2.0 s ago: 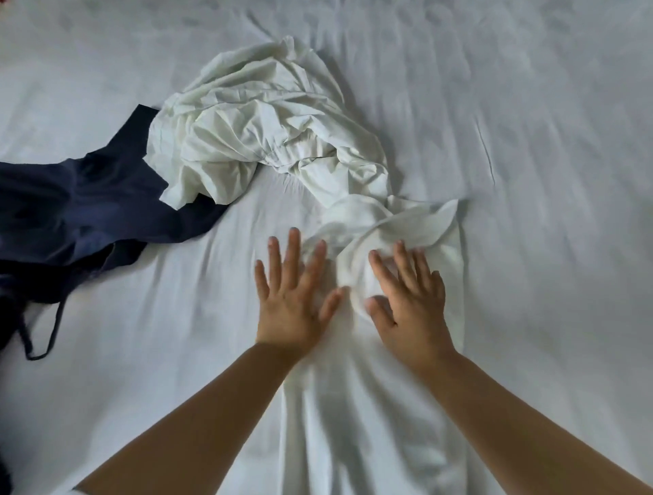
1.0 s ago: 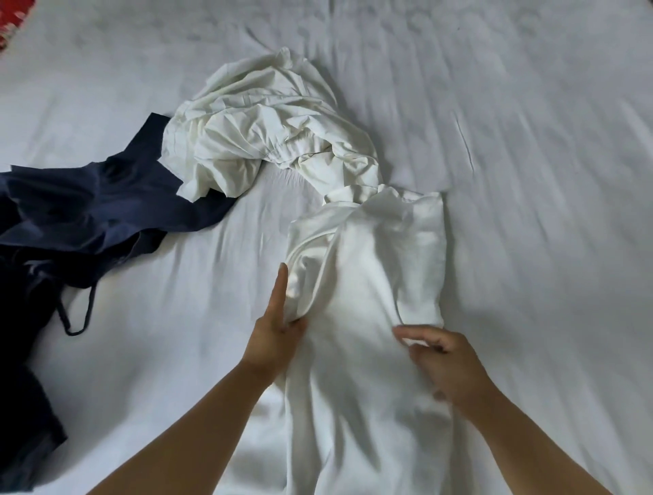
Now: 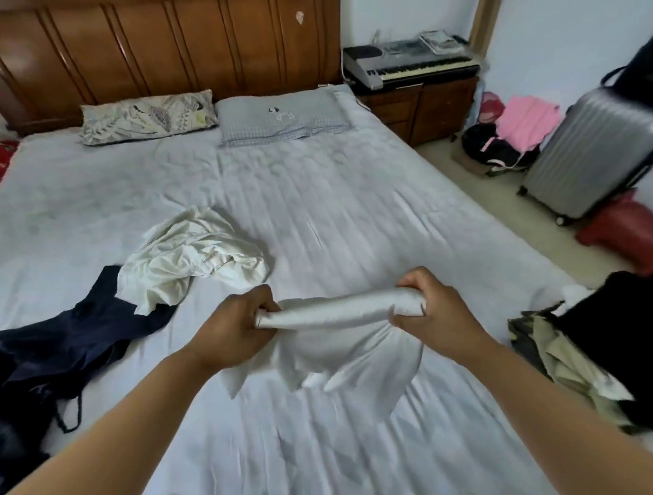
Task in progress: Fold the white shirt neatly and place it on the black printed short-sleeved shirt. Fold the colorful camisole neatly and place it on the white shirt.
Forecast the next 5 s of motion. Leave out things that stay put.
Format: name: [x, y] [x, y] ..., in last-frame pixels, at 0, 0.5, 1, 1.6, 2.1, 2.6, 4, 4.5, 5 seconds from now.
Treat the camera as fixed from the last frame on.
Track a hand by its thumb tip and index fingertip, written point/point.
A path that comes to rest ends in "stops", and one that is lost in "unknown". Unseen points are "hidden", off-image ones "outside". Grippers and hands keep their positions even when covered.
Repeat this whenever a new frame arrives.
white shirt: [335, 345] outside outside outside outside hidden hidden hidden hidden
left hand: [273, 325]/[272, 323] outside outside outside [624, 320]/[605, 313] outside outside outside outside
right hand: [387, 317]/[398, 293] outside outside outside [652, 281]/[642, 287] outside outside outside [64, 349]/[7, 366]

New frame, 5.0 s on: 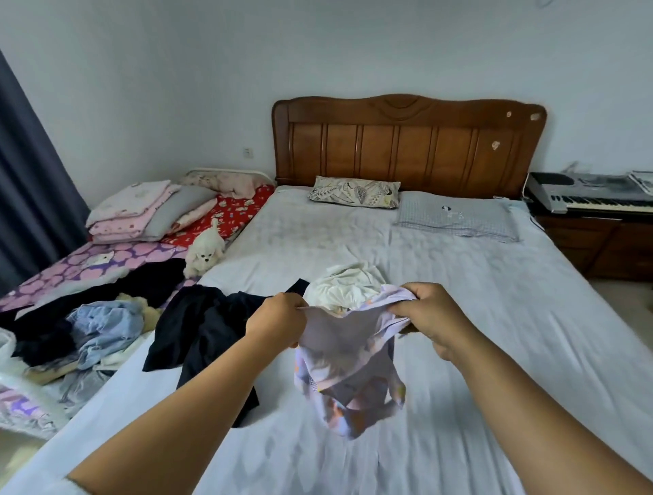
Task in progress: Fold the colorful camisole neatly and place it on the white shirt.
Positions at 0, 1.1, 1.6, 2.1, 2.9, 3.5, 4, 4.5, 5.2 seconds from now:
colorful camisole: [350, 362] [182, 321] [179, 344] [215, 339] [256, 340] [192, 308] [222, 301] [272, 292] [300, 294]
left hand: [289, 314]/[312, 313] [256, 238]/[260, 249] [231, 247]/[231, 267] [226, 229]/[235, 247] [225, 225]/[237, 242] [251, 250]/[258, 260] [236, 219]/[247, 232] [234, 226]/[246, 234] [263, 240]/[270, 241]
right hand: [389, 309]/[378, 306] [257, 296]/[251, 300] [235, 306]/[248, 296] [299, 312]/[302, 319] [320, 335]/[323, 329] [344, 309]/[343, 313] [260, 288]/[267, 280] [345, 320]/[347, 316] [370, 299]/[379, 296]

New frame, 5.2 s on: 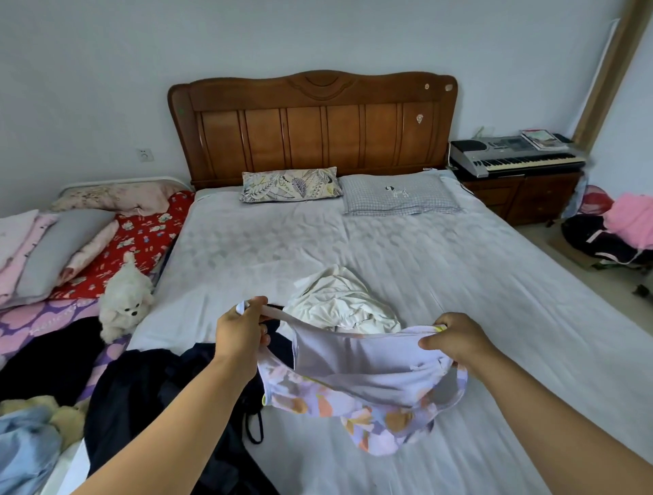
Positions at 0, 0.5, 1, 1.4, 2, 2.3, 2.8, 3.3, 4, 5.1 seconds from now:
colorful camisole: [362, 386] [348, 340] [358, 257] [361, 412] outside outside outside outside outside outside
left hand: [258, 303]/[269, 301] [287, 263]/[292, 260] [307, 202]/[314, 191] [295, 408]/[301, 403] outside outside outside outside outside outside
right hand: [422, 345]/[436, 339] [404, 269]/[397, 280] [426, 203]/[407, 197] [434, 424]/[415, 420] outside outside outside outside outside outside

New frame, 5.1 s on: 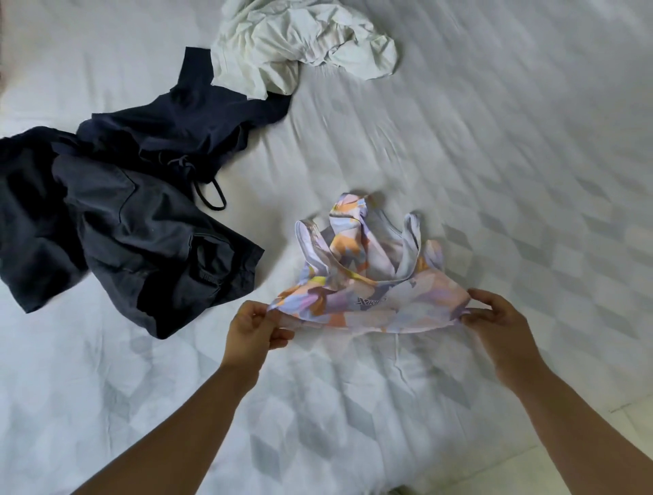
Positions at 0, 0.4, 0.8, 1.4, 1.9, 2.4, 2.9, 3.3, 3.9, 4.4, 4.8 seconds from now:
colorful camisole: [369, 281] [365, 341] [370, 365] [358, 362] [364, 354] [362, 351] [359, 339] [365, 333] [369, 332] [367, 332] [360, 329]
left hand: [274, 309]/[271, 316] [287, 380]/[269, 404] [282, 344]/[273, 350] [294, 290]/[286, 298] [323, 278]/[317, 274] [298, 331]/[293, 311] [303, 273]/[305, 260] [320, 275]/[329, 254] [354, 390]/[352, 326] [358, 368]/[356, 307] [364, 366]/[353, 316]
right hand: [463, 322]/[464, 294] [447, 377]/[461, 395] [451, 355]/[457, 347] [404, 264]/[406, 277] [386, 277]/[395, 269] [415, 295]/[434, 300] [407, 288]/[409, 289] [420, 259]/[430, 266] [400, 272]/[400, 243] [412, 248]/[411, 231] [374, 309]/[371, 279]

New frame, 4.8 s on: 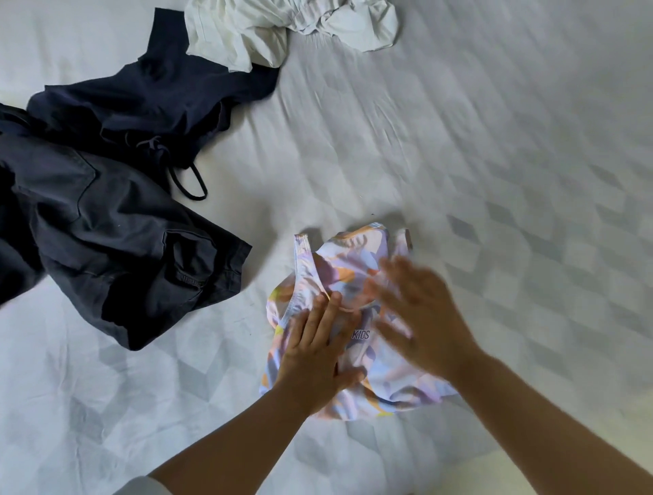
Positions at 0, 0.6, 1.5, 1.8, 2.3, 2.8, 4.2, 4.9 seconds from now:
colorful camisole: [359, 332] [362, 331] [315, 339] [304, 349] [317, 328] hidden outside outside
left hand: [365, 373]/[352, 317] [392, 370]/[370, 292] [311, 348]/[276, 321] [284, 355]/[282, 322] [284, 332]/[288, 273] outside outside outside
right hand: [377, 314]/[373, 279] [422, 334]/[428, 323] [314, 297]/[328, 226] [302, 309]/[295, 238] [355, 296]/[343, 267] outside outside outside

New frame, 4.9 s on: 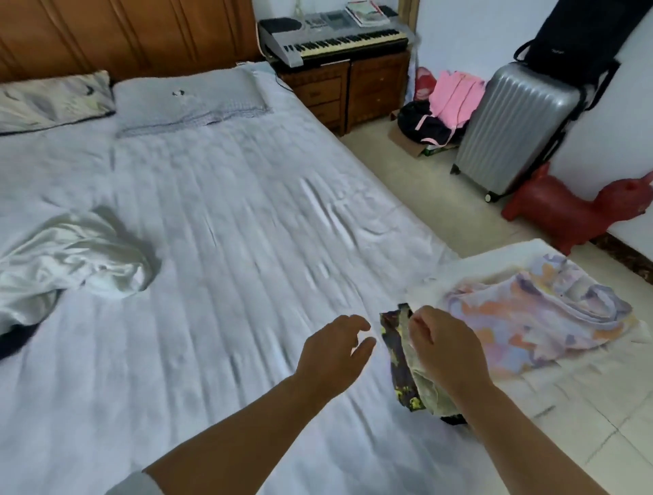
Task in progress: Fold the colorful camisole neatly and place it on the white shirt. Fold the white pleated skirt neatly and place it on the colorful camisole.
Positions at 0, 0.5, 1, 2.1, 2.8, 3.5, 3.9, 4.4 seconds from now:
white pleated skirt: [69, 260] [69, 260] [69, 260] [33, 336] outside outside outside outside
left hand: [373, 333]/[370, 320] outside outside outside outside unknown
right hand: [415, 319]/[417, 336] [4, 403]/[3, 419] [17, 342]/[25, 339] [66, 380]/[69, 390] outside unknown

